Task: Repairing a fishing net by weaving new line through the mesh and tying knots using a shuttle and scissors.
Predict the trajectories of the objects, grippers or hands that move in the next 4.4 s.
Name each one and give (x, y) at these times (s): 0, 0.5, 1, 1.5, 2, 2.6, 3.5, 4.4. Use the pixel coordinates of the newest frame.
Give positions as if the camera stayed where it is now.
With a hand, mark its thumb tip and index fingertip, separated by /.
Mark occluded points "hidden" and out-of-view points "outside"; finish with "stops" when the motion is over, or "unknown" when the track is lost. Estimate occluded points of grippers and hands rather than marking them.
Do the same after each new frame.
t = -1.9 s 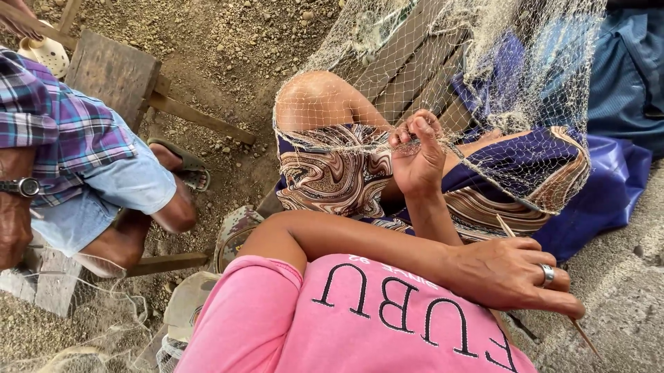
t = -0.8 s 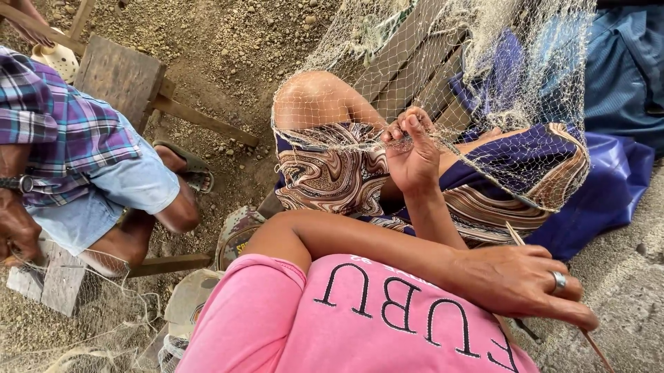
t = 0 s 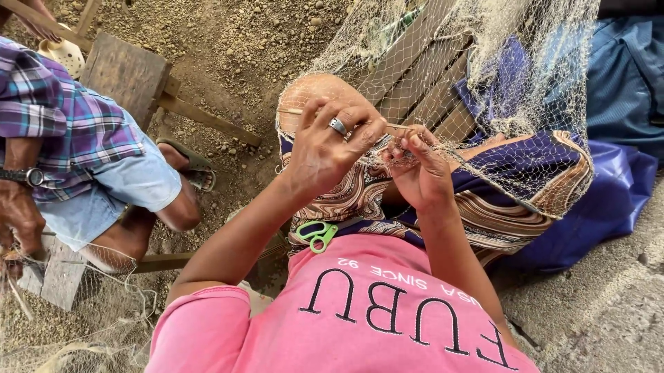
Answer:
wooden netting shuttle: (348, 119) (402, 119) (402, 122) (410, 112) (382, 126) (355, 140) (309, 217) (388, 136)
white fishing net: (461, 93) (464, 91) (461, 92) (469, 87) (496, 106) (457, 87) (447, 87) (452, 95)
left hand: (368, 124)/(381, 122) (421, 145)/(436, 135) (441, 165)/(445, 156) (423, 114)/(419, 115) (503, 84)/(514, 67) (403, 184)/(402, 193) (318, 227)/(331, 220) (385, 148)/(399, 140)
right hand: (412, 140)/(410, 135) (417, 135)/(413, 125) (397, 146)/(403, 129) (400, 148)/(406, 124) (398, 133)/(412, 118) (405, 127)/(408, 128) (395, 144)/(397, 139) (414, 145)/(417, 140)

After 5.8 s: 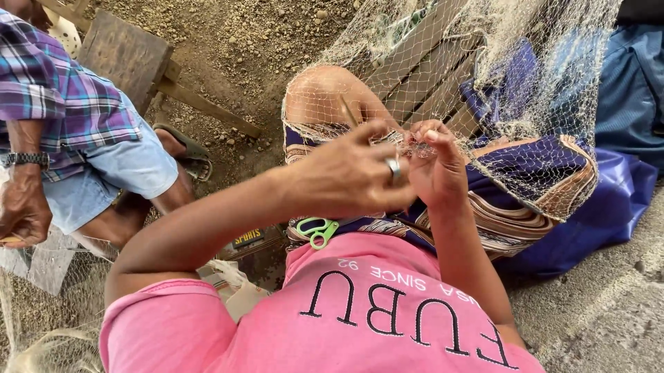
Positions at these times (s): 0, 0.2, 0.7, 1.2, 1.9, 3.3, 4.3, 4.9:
wooden netting shuttle: (356, 126) (387, 145) (367, 189) (354, 217) (370, 45) (440, 145) hidden (352, 200)
left hand: (395, 189)/(413, 185) (412, 227)/(418, 230) (329, 224)/(353, 212) (373, 239)/(392, 245) (409, 102)/(409, 100) (457, 227)/(459, 233) (359, 235)/(375, 232) (387, 232)/(407, 228)
right hand: (422, 139)/(428, 139) (417, 137)/(421, 134) (413, 140)/(416, 135) (427, 134)/(418, 130) (440, 129)/(427, 138) (437, 127)/(427, 118) (412, 143)/(415, 140) (452, 122)/(452, 117)

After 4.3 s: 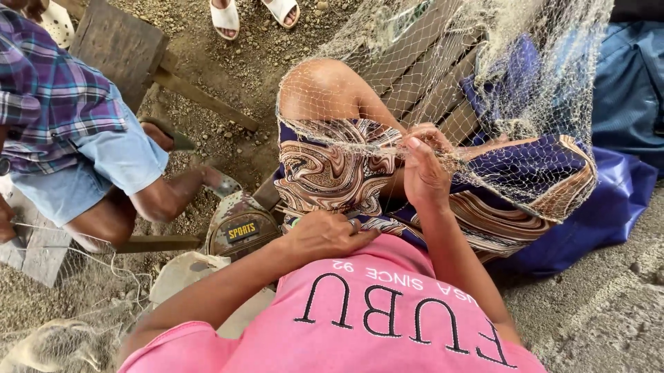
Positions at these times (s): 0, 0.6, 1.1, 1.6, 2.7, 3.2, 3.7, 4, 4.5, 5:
wooden netting shuttle: hidden (348, 201) (363, 200) (387, 113) (353, 216) (453, 167) (441, 99) (445, 98) (412, 3) (538, 84)
white fishing net: (464, 91) (474, 85) (483, 90) (485, 87) (484, 85) (495, 81) (501, 70) (499, 67) (508, 61) (498, 63)
left hand: (354, 235)/(371, 233) (382, 234)/(403, 231) (414, 231)/(439, 232) (406, 127)/(424, 95) (378, 234)/(398, 233) (452, 175)/(484, 165) (455, 108)/(443, 112) (461, 105)/(454, 96) (443, 82)/(445, 85) (529, 69)/(543, 79)
right hand: (410, 143)/(413, 140) (451, 123)/(451, 117) (451, 131)/(454, 122) (450, 137)/(452, 130) (440, 136)/(447, 122) (451, 135)/(456, 127) (446, 127)/(451, 117) (445, 126)/(449, 121) (451, 118)/(455, 116) (452, 124)/(428, 117)

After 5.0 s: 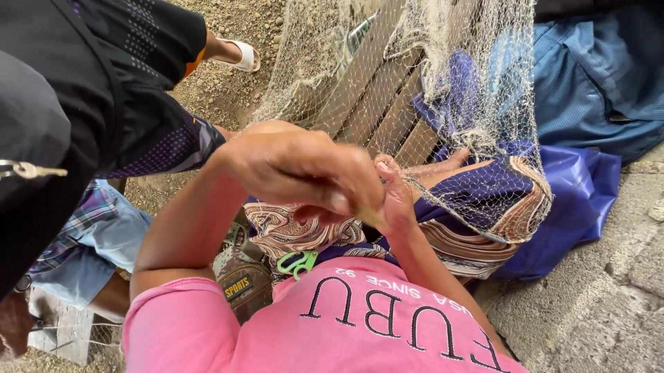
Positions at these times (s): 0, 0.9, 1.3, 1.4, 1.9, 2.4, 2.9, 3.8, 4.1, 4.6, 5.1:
wooden netting shuttle: (363, 212) (336, 119) (379, 209) (388, 254) outside hidden hidden (294, 185) (329, 203) (190, 293) (275, 288)
white fishing net: (413, 104) (412, 106) (411, 112) (409, 117) (386, 137) (376, 146) (373, 148) (383, 138) (380, 143) (383, 139) (372, 151)
left hand: (349, 204)/(371, 202) (370, 176)/(381, 185) (420, 280)/(416, 275) (433, 319)/(445, 312) outside outside outside (294, 188)/(310, 187) (329, 204)/(343, 200) (199, 296)/(222, 285) (339, 291)/(342, 271)
right hand: (383, 170)/(362, 164) (380, 175)/(363, 172) (379, 170)/(374, 167) (376, 172)/(372, 167) (362, 186)/(366, 178) (354, 194)/(364, 186) (355, 196)/(364, 193) (360, 189)/(357, 187) (355, 197)/(353, 197) (354, 193)/(352, 189) (337, 216)/(336, 213)

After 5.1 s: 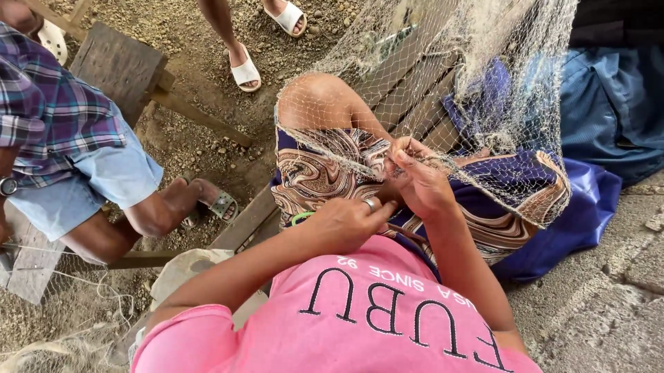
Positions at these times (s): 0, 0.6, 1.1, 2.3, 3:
wooden netting shuttle: (354, 182) (406, 208) (362, 142) (390, 144) (297, 40)
white fishing net: (448, 93) (456, 96) (452, 95) (457, 88) (462, 89)
left hand: (385, 224)/(391, 206) (430, 218)/(426, 201) (383, 139)/(399, 119) (390, 152)/(401, 134) (283, 43)/(282, 25)
right hand: (395, 154)/(393, 153) (419, 150)/(426, 135) (440, 140)/(432, 136) (436, 139)/(429, 134) (434, 135)/(429, 134)

